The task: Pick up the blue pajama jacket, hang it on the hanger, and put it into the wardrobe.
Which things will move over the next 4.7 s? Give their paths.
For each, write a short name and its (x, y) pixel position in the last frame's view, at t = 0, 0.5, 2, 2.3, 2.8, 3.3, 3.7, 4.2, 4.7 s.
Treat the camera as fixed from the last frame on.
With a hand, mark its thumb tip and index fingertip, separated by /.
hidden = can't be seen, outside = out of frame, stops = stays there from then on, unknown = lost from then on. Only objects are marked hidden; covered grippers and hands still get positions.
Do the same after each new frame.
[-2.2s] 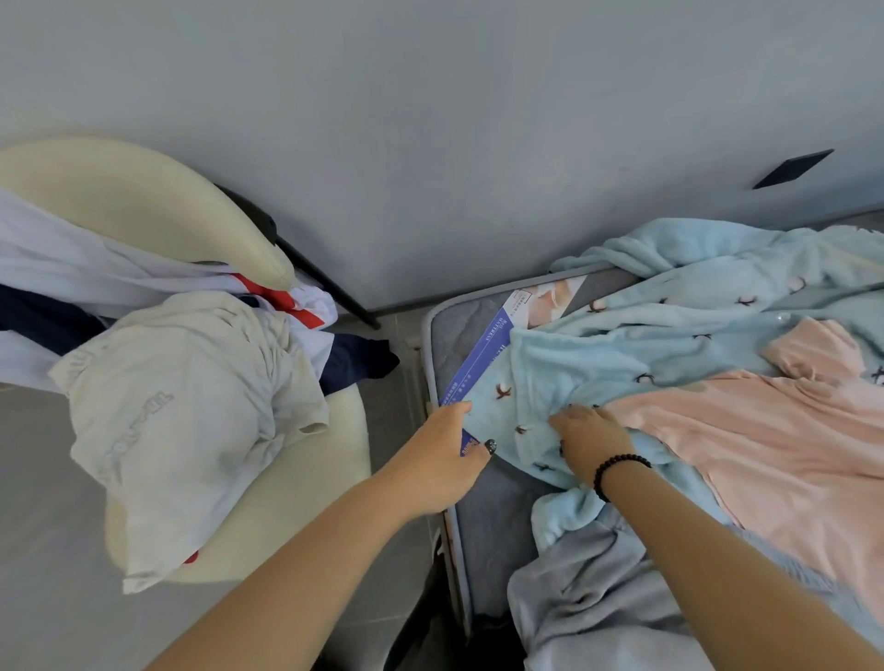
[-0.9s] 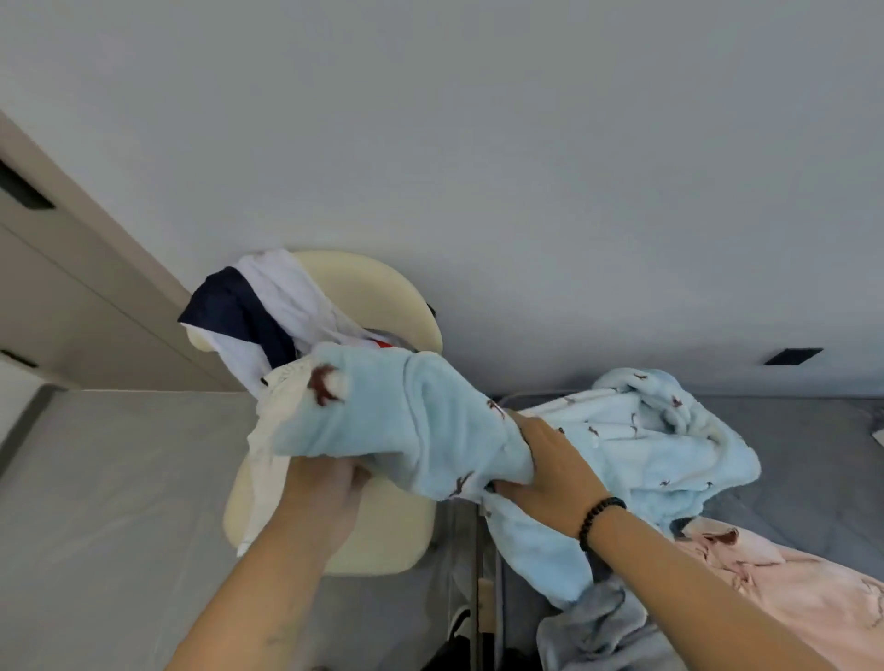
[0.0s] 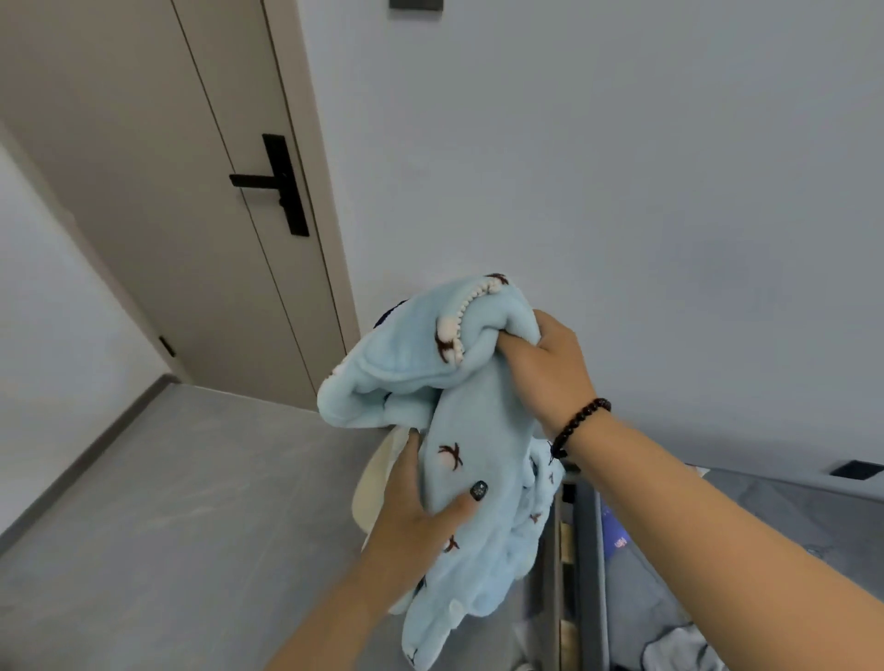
light blue fleece pajama jacket: (470, 443) (358, 449) outside hidden hidden hidden hidden hidden hidden
left hand: (486, 486)/(443, 422) (313, 525)/(322, 510) unknown
right hand: (495, 330)/(500, 346) (384, 254)/(383, 268) outside unknown

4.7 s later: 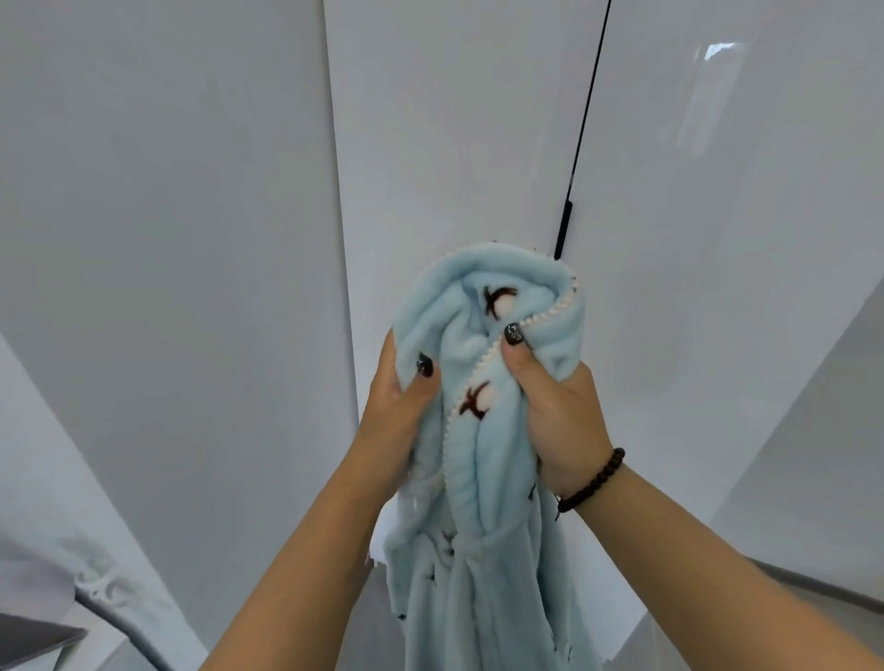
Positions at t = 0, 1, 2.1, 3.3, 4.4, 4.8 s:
light blue fleece pajama jacket: (477, 457) (396, 415) (364, 465) outside (621, 615) (464, 529)
white wardrobe door with black handle: (691, 332) (658, 305) (655, 335) outside outside outside
left hand: (451, 347)/(445, 314) (398, 392)/(381, 363) (383, 432)/(370, 401) (736, 668)/(620, 572) (689, 599)/(618, 538) (522, 577)/(510, 521)
right hand: (509, 331)/(490, 320) (525, 307)/(548, 296) (532, 350)/(559, 343) (879, 580)/outside outside/(663, 562) (508, 503)/(520, 454)

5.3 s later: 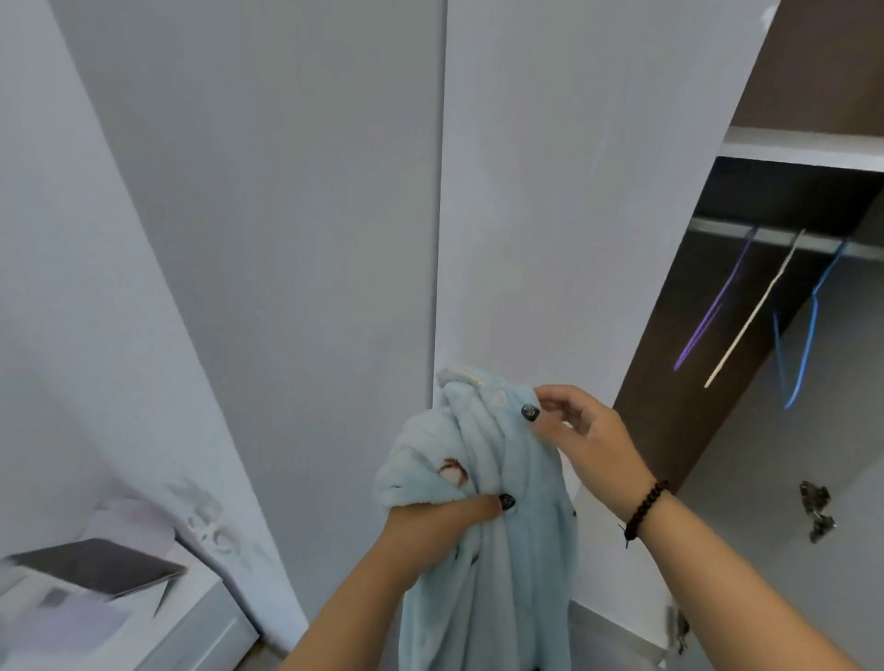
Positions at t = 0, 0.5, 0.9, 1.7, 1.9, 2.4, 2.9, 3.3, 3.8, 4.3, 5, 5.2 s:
light blue fleece pajama jacket: (490, 533) (462, 516) (485, 514) (455, 495) (456, 484) (482, 457) (466, 475) (377, 504) (309, 532) (302, 550) (493, 536) (568, 532)
plain white wardrobe door: (552, 291) (569, 278) (559, 266) (564, 264) (565, 262) (554, 248) (505, 240) (473, 239) (408, 251) (381, 269) stops
left hand: (511, 505)/(489, 474) (488, 483)/(456, 465) (506, 472)/(470, 463) (480, 448)/(446, 442) (477, 434)/(444, 431) (508, 417)/(476, 412) (484, 419)/(449, 416) (396, 459)/(368, 447) (328, 499)/(312, 477) (324, 515)/(306, 492) (421, 409)/(416, 418) (453, 402)/(464, 411)
right hand: (523, 414)/(526, 394) (625, 291)/(688, 267) (609, 301)/(650, 283) (624, 279)/(665, 263) (614, 295)/(661, 275) (581, 332)/(635, 298) (506, 353)/(540, 319) (445, 352)/(465, 343) (331, 343)/(356, 332) (289, 394)/(313, 390) (531, 449)/(542, 418) (638, 451)/(645, 416)

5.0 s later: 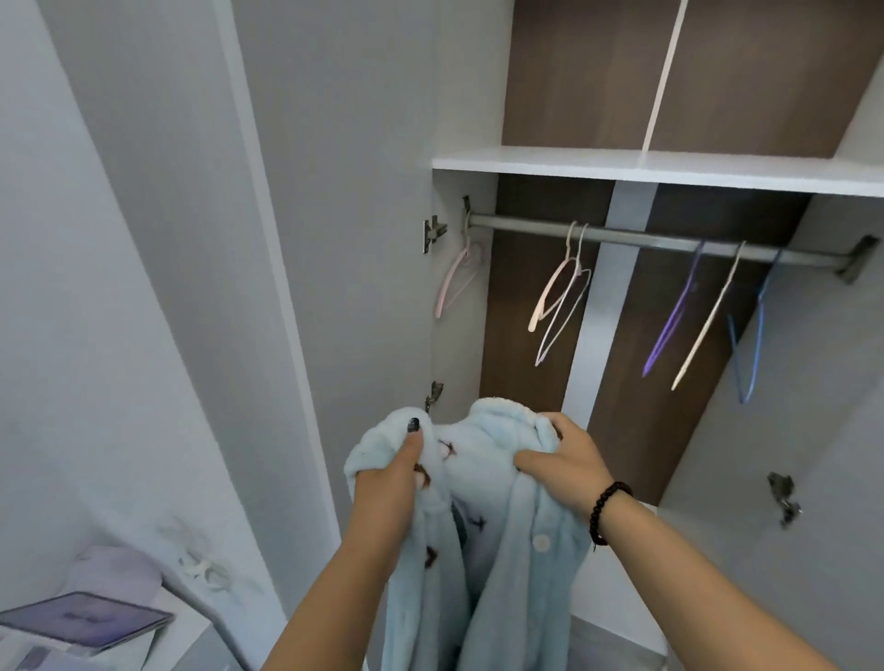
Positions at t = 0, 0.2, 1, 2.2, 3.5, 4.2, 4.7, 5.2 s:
light blue fleece pajama jacket: (483, 540) (552, 530) (725, 524) (665, 385) (641, 377) (703, 533) (527, 578) (380, 616)
blue clothes hanger: (751, 339) (751, 339) (751, 339) (751, 339) (775, 359) (848, 479) (736, 552) outside
left hand: (410, 424)/(406, 434) (439, 416)/(450, 424) (617, 351)/(620, 356) (663, 327)/(662, 326) (644, 316)/(641, 322) (685, 424)/(684, 437) (529, 442)/(512, 455) (439, 458)/(419, 468)
right hand: (514, 455)/(522, 426) (611, 451)/(615, 418) outside (736, 334)/(739, 323) (788, 329)/(781, 324) (837, 416)/(823, 436) (716, 506)/(706, 529) (616, 662)/outside

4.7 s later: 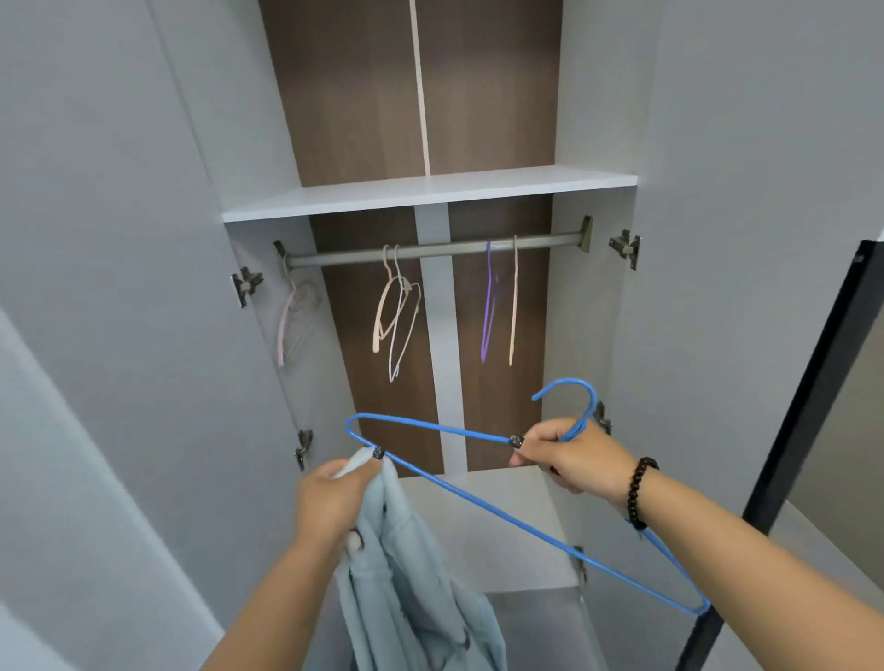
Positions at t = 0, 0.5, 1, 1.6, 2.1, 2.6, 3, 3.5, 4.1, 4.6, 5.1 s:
light blue fleece pajama jacket: (407, 581) outside outside outside outside (376, 648) (363, 667) (417, 665) (517, 647) (545, 666) outside
blue clothes hanger: (539, 477) outside outside outside (709, 508) (500, 473) (244, 515) (357, 525) (479, 505) (490, 481) (539, 529)
left hand: (378, 457)/(366, 475) (285, 509)/(266, 528) (445, 556)/(421, 576) (613, 616)/(598, 582) (586, 456)/(562, 453) (379, 427)/(384, 441) (151, 509)/(152, 543) (267, 552)/(262, 574) (429, 540)/(420, 559) (413, 514)/(415, 497) (478, 557)/(471, 530)
right hand: (517, 448)/(513, 469) (464, 609)/(475, 668) (444, 662)/outside (644, 614)/(649, 635) (570, 609)/(562, 551) (486, 545)/(478, 516) (566, 525)/(548, 510) (572, 465)/(578, 466) (518, 461)/(486, 436) (632, 502)/(619, 398) (559, 564)/(545, 536)

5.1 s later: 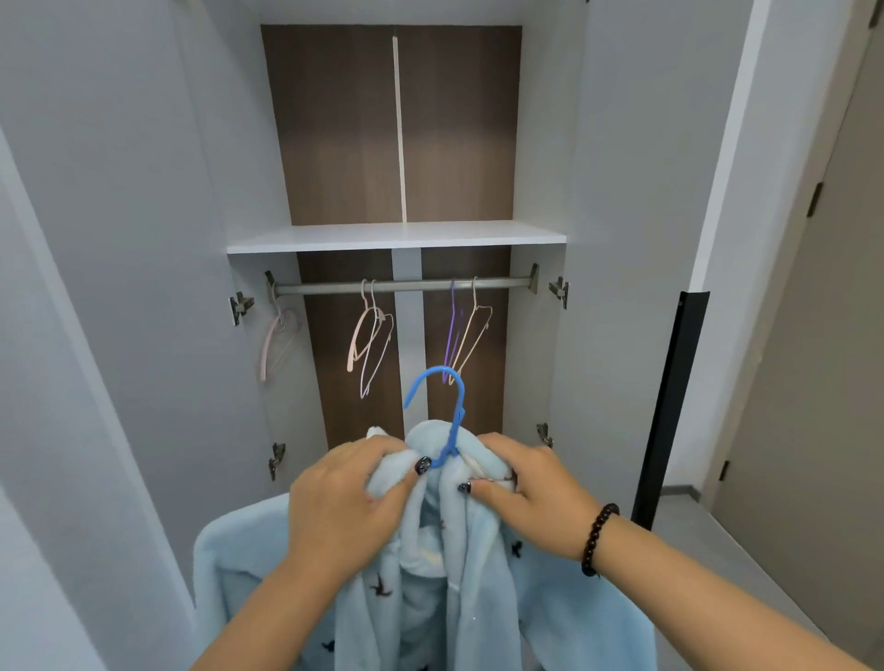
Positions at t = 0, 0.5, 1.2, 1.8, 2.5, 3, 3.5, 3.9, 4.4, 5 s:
light blue fleece pajama jacket: (442, 574) (462, 553) (527, 579) (403, 578) (415, 499) (506, 421) (512, 404) (484, 382) (461, 371) (439, 358)
blue clothes hanger: (449, 450) (506, 456) (542, 473) (437, 507) (434, 423) (520, 377) (543, 369) (518, 347) (487, 333) (458, 309)
pair of purple and peach hangers: (463, 332) (463, 332) (463, 332) (463, 332) (463, 332) (463, 332) (463, 332) (462, 344) (436, 345) (383, 345)
left hand: (412, 467)/(410, 458) (501, 534)/(431, 443) (479, 539)/(492, 542) (354, 422)/(370, 422) (409, 451)/(417, 411) (494, 406)/(502, 382) (474, 346)/(480, 334) (466, 344)/(460, 344) (432, 339)/(438, 341) (385, 344)/(389, 345)
right hand: (464, 478)/(458, 465) (509, 503)/(514, 492) (550, 521)/(560, 487) (451, 532)/(455, 499) (466, 445)/(451, 418) (502, 406)/(509, 385) (531, 386)/(533, 379) (507, 366)/(506, 361) (477, 349)/(477, 346) (451, 326)/(453, 319)

